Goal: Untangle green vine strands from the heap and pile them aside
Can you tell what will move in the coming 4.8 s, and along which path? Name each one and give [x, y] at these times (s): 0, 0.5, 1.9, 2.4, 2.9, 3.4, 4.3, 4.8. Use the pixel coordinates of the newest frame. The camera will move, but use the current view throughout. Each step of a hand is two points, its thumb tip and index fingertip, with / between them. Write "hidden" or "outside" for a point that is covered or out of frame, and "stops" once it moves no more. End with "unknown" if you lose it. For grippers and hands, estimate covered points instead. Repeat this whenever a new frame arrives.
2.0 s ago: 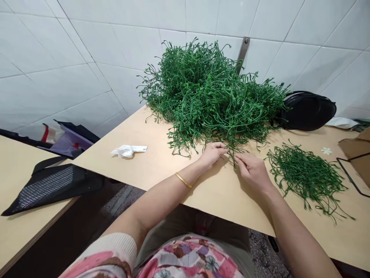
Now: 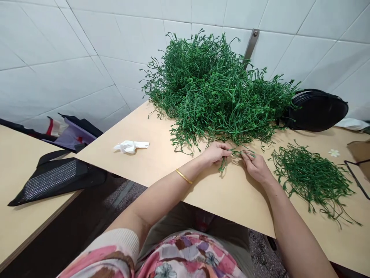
green vine sprig: [237, 155] [241, 153] [230, 155] [238, 157] [237, 160] [237, 159] [234, 184] hidden
left hand: [235, 154]/[230, 155] [235, 154]/[232, 157] [237, 149]/[235, 152] [236, 151]/[239, 153] [238, 153]/[240, 156] [238, 151]/[238, 154] [236, 155]/[236, 159] [238, 153]/[234, 154]
right hand: [242, 155]/[239, 160] [266, 143]/[261, 149] [258, 150]/[257, 151] [239, 150]/[241, 158] [232, 155]/[232, 156] [231, 157]/[234, 162] [229, 182]/[235, 192] [301, 161]/[312, 158]

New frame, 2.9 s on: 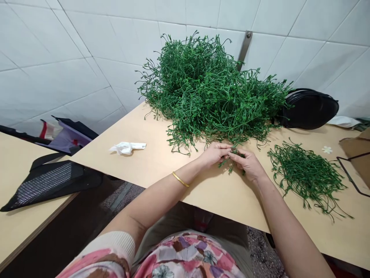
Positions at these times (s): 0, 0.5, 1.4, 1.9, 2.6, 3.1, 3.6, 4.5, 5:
green vine sprig: [233, 158] [234, 157] [231, 182] hidden hidden hidden hidden hidden hidden
green vine sprig: hidden hidden hidden hidden [236, 145] [244, 159] [234, 147] [236, 149] [214, 152]
left hand: [234, 151]/[236, 154] [234, 150]/[234, 152] [232, 153]/[232, 157] [234, 151]/[230, 153] [228, 144]/[228, 146] [206, 123]/[206, 130] [223, 134]/[221, 137] [229, 145]/[233, 143] [191, 137]/[193, 136]
right hand: [229, 154]/[228, 155] [227, 155]/[230, 161] [225, 180]/[231, 189] [295, 157]/[305, 155] [252, 146]/[252, 147] [264, 165]/[264, 170] [240, 164]/[235, 152] [238, 159]/[236, 154] [250, 156]/[247, 155]

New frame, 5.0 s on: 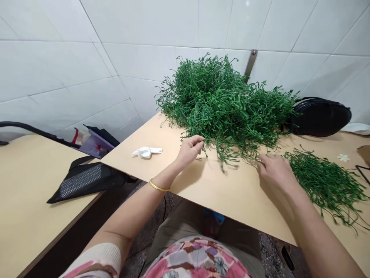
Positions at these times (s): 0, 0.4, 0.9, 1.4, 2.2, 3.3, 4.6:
green vine sprig: [227, 156] [227, 156] [227, 156] [240, 169] [248, 168] [248, 172] [249, 156]
long green vine strand: hidden hidden [238, 201] [252, 218] [265, 212] [236, 209] [223, 191]
left hand: [204, 142]/[205, 142] [217, 155]/[221, 152] [233, 191]/[235, 185] [237, 180]/[237, 181] [240, 197]/[242, 200] [243, 182]/[238, 182] [245, 161]/[240, 159]
right hand: [259, 161]/[257, 160] [240, 161]/[235, 167] [242, 189]/[241, 193] [255, 193]/[257, 203] [266, 184]/[265, 189] [262, 198]/[255, 194] [248, 164]/[249, 166]

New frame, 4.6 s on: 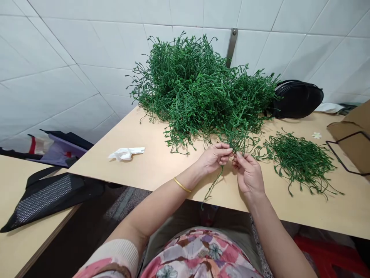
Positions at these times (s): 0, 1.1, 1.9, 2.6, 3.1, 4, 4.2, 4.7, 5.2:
green vine sprig: [237, 145] [234, 151] [236, 149] [237, 152] [238, 153] [232, 155] [232, 157] [234, 153] [233, 149]
long green vine strand: [214, 184] [208, 184] [209, 182] [202, 181] [202, 181] [202, 184] [202, 184] [209, 185] [204, 184]
left hand: [233, 151]/[228, 149] [232, 151]/[226, 152] [231, 155]/[228, 148] [235, 159]/[227, 156] [237, 158]/[228, 159] [232, 151]/[223, 154] [233, 151]/[224, 154] [233, 162]/[229, 156] [234, 160]/[228, 155]
right hand: [236, 153]/[238, 155] [238, 166]/[235, 161] [238, 162]/[236, 162] [236, 162]/[234, 161] [240, 160]/[240, 164] [235, 162]/[229, 161] [233, 159]/[228, 161] [232, 158]/[232, 155] [232, 156]/[231, 156]

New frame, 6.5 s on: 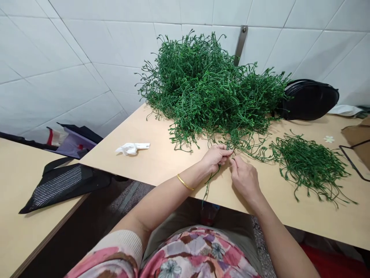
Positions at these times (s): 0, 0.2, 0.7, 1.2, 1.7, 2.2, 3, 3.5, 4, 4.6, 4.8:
green vine sprig: [234, 143] [232, 138] [240, 149] [238, 151] [239, 153] [238, 151] [330, 169] hidden hidden hidden hidden
long green vine strand: [209, 183] [213, 181] [208, 182] [210, 182] [209, 182] [211, 183] [208, 179] [207, 181] [216, 184] [218, 182] [211, 180]
green vine sprig: hidden hidden hidden hidden hidden hidden hidden [242, 147] [237, 146] [234, 148] [240, 146]
left hand: [235, 153]/[225, 153] [231, 148]/[224, 150] [234, 159]/[230, 157] [234, 150]/[230, 153] [235, 153]/[230, 154] [236, 155]/[231, 154] [231, 149]/[225, 150] [233, 154]/[228, 151] [234, 154]/[229, 151] [229, 146]/[224, 147] [230, 146]/[224, 147]
right hand: [233, 160]/[230, 164] [225, 169]/[223, 178] [244, 150]/[246, 157] [251, 161]/[249, 161] [240, 161]/[234, 159] [236, 155]/[234, 161] [315, 153]/[308, 157] [260, 160]/[253, 152] [235, 159]/[234, 161] [226, 165]/[227, 172] [242, 173]/[240, 175]

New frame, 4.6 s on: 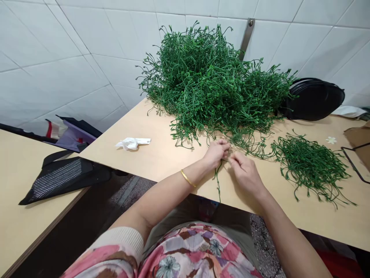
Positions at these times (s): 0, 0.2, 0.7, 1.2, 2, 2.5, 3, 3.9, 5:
long green vine strand: [218, 179] [211, 177] [210, 177] [205, 177] [210, 180] [201, 183] [204, 181] [197, 206] [232, 185]
green vine sprig: [236, 146] [242, 144] [250, 148] [237, 143] [235, 147] [234, 167] [333, 160] hidden hidden
green vine sprig: hidden hidden hidden hidden hidden hidden hidden [226, 160] [240, 144]
left hand: [231, 144]/[226, 144] [231, 144]/[226, 144] [233, 145]/[228, 144] [236, 148]/[231, 149] [236, 147]/[231, 148] [239, 154]/[235, 154] [238, 147]/[233, 150] [221, 165]/[221, 167] [239, 148]/[238, 145]
right hand: [227, 162]/[228, 170] [244, 171]/[242, 173] [267, 160]/[260, 153] [236, 152]/[233, 147] [234, 152]/[230, 153] [236, 162]/[236, 171] [319, 155]/[314, 159] [244, 148]/[239, 141] [239, 144]/[236, 144]

